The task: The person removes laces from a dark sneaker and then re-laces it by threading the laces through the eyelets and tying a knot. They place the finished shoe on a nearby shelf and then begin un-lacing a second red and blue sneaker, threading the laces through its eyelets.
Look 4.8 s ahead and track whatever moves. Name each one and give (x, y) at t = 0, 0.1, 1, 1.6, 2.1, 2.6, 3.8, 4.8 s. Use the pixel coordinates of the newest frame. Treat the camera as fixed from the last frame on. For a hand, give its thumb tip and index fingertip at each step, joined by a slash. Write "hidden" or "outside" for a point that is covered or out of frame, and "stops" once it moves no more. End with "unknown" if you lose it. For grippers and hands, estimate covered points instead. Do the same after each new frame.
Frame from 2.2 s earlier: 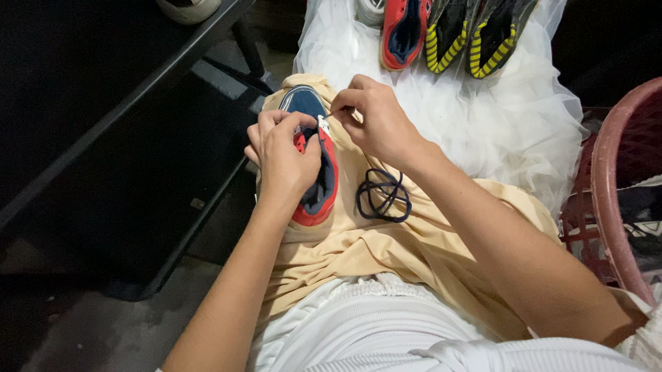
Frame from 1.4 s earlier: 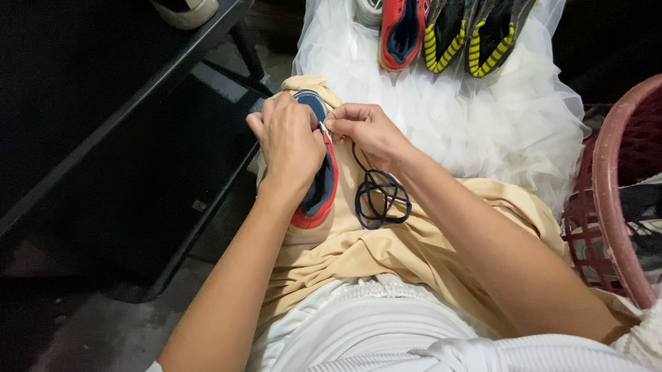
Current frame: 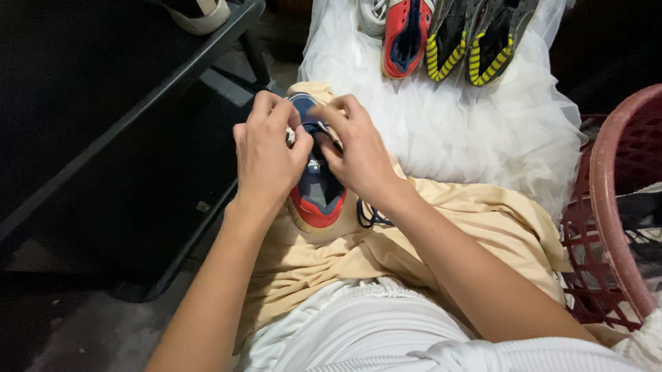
red and blue sneaker: (314, 165) (314, 166) (311, 168) (313, 169) (310, 167) (315, 163) (306, 178) (302, 181)
navy shoelace: (370, 212) (371, 213) (369, 209) (366, 211) (367, 211) (361, 216) (385, 191) (381, 188)
left hand: (303, 131)/(296, 126) (308, 136)/(297, 125) (299, 145)/(293, 139) (308, 149)/(302, 146) (293, 120)/(287, 120) (283, 118)/(277, 124) (285, 139)/(281, 139) (275, 144)/(270, 145)
right hand: (322, 139)/(318, 117) (316, 138)/(312, 125) (306, 142)/(304, 135) (303, 137)/(302, 129) (305, 141)/(305, 127) (340, 161)/(342, 153) (293, 150)/(303, 149) (296, 158)/(293, 146)

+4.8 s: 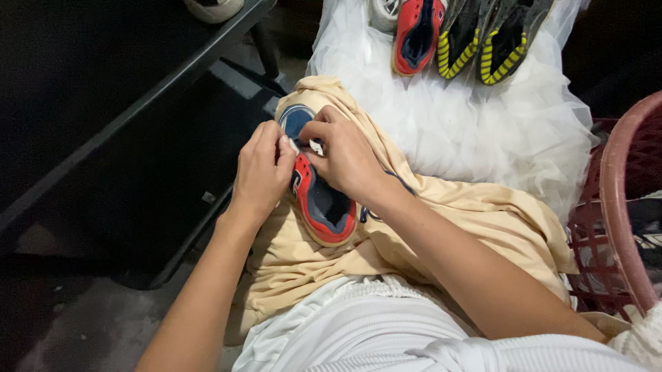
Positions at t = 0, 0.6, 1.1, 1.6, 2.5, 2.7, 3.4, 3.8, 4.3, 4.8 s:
red and blue sneaker: (312, 176) (316, 177) (320, 177) (316, 176) (321, 166) (327, 168) (327, 162) (337, 167) (321, 176) (322, 175)
navy shoelace: (391, 186) (397, 188) (379, 210) (397, 189) (283, 121) (283, 121) (325, 126) (298, 123) (351, 131) (401, 141)
left hand: (287, 137)/(282, 138) (297, 137)/(285, 147) (300, 136)/(288, 147) (298, 139)/(291, 143) (263, 102)/(274, 120) (264, 104)/(274, 120) (301, 116)/(294, 119) (209, 52)/(220, 72) (316, 147)/(300, 123) (301, 137)/(292, 120)
right hand: (307, 153)/(304, 140) (307, 150)/(308, 144) (307, 155)/(316, 154) (308, 151)/(314, 156) (335, 176)/(345, 143) (350, 162)/(346, 136) (352, 158)/(350, 142) (365, 159)/(365, 140) (330, 179)/(367, 133) (370, 149)/(353, 161)

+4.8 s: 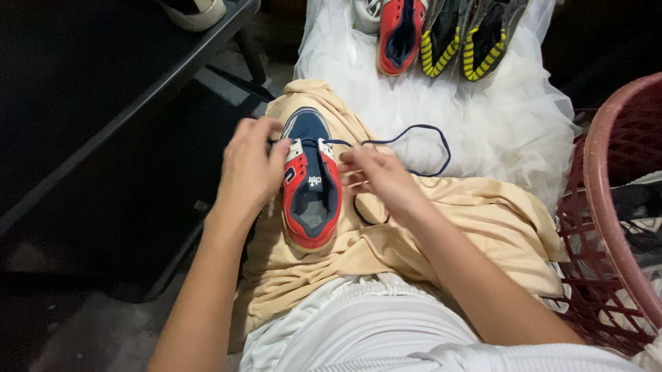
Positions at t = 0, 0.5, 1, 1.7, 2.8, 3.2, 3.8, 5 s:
red and blue sneaker: (309, 179) (304, 180) (312, 181) (315, 189) (310, 201) stops
navy shoelace: (388, 141) (384, 137) (344, 121) (358, 124) (381, 120) (382, 122) (355, 87) (353, 161)
left hand: (286, 141)/(276, 124) (296, 141)/(289, 136) (250, 113)/(254, 121) (307, 141)/(293, 147) (362, 112)/(364, 121) (385, 148)/(387, 151) (340, 79)/(355, 86) (282, 26)/(294, 20)
right hand: (357, 150)/(341, 162) (308, 159)/(330, 150) (313, 162)/(335, 131) (323, 160)/(335, 136) (391, 49)/(360, 64) (388, 53)/(348, 90) (391, 56)/(369, 93) (469, 96)/(458, 99)

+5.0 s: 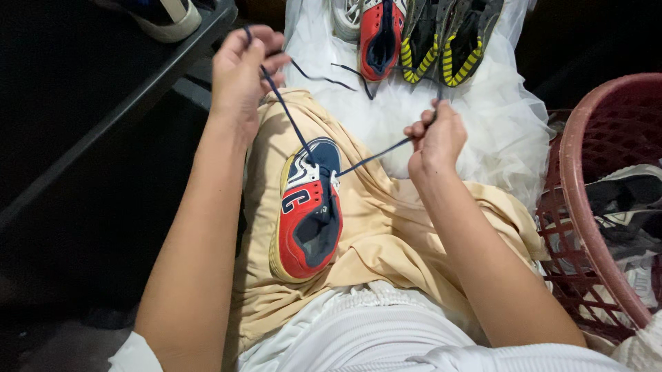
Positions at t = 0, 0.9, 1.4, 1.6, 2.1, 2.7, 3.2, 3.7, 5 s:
red and blue sneaker: (309, 209) (307, 209) (312, 209) (305, 207) (286, 173) stops
navy shoelace: (336, 167) (350, 173) (362, 196) (352, 196) (328, 160) (342, 100) (399, 140) (432, 183) (296, 139)
left hand: (258, 39)/(270, 33) (297, 144)/(292, 152) (337, 177)/(291, 122) (308, 171)/(279, 127) (279, 142)/(253, 119) (349, 99)/(352, 102) (389, 183)/(387, 183) (388, 248)/(399, 237) (271, 145)/(264, 145)
right hand: (444, 100)/(434, 103) (368, 145)/(360, 151) (367, 147)/(356, 151) (361, 144)/(351, 149) (333, 103)/(325, 112) (332, 155)/(322, 155) (403, 119)/(391, 126) (471, 55)/(457, 59) (293, 147)/(289, 138)

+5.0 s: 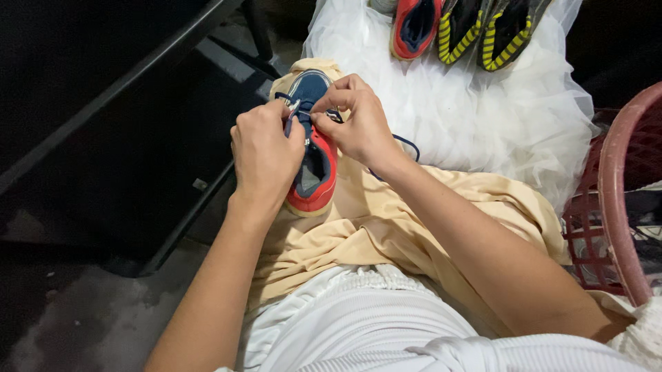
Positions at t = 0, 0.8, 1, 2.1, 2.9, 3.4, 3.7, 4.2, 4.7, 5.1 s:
red and blue sneaker: (311, 145) (315, 145) (315, 143) (325, 138) (326, 139) (326, 138) (325, 141) (323, 143) (326, 146) (317, 143)
navy shoelace: (323, 114) (327, 112) (331, 112) (333, 101) (314, 102) (296, 102) (322, 104) (300, 105) (301, 113) (299, 104)
left hand: (296, 116)/(289, 117) (300, 104)/(295, 104) (290, 96)/(285, 101) (295, 94)/(275, 75) (308, 107)/(285, 83) (292, 110)/(276, 92) (305, 103)/(299, 101) (293, 108)/(281, 115) (288, 110)/(285, 105) (290, 105)/(279, 104)
right hand: (318, 121)/(315, 112) (314, 117)/(315, 108) (321, 120)/(331, 101) (354, 143)/(354, 141) (352, 141)/(352, 137) (354, 141)/(353, 140) (334, 120)/(347, 125) (340, 113)/(341, 119) (341, 125)/(352, 120) (330, 140)/(342, 117)

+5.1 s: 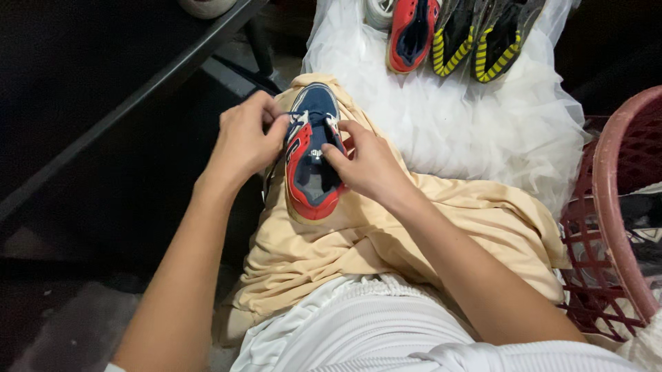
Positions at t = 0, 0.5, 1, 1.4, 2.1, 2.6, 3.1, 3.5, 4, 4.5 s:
navy shoelace: (295, 116) (309, 108) (334, 109) (326, 101) (330, 119) (327, 106) (315, 124) (327, 127) (329, 129) (335, 124)
left hand: (286, 116)/(275, 116) (312, 102)/(316, 76) (262, 111)/(273, 68) (262, 98)/(271, 78) (297, 124)/(297, 115) (326, 111)/(330, 107) (323, 121)/(319, 121) (324, 127)/(318, 128) (325, 129)/(323, 129) (336, 141)/(331, 128)
right hand: (326, 149)/(336, 128) (321, 126)/(309, 128) (390, 103)/(378, 110) (385, 113)/(374, 109) (366, 123)/(358, 119) (338, 112)/(331, 104) (331, 142)/(336, 128) (343, 141)/(333, 133) (340, 141)/(334, 134) (341, 123)/(343, 129)

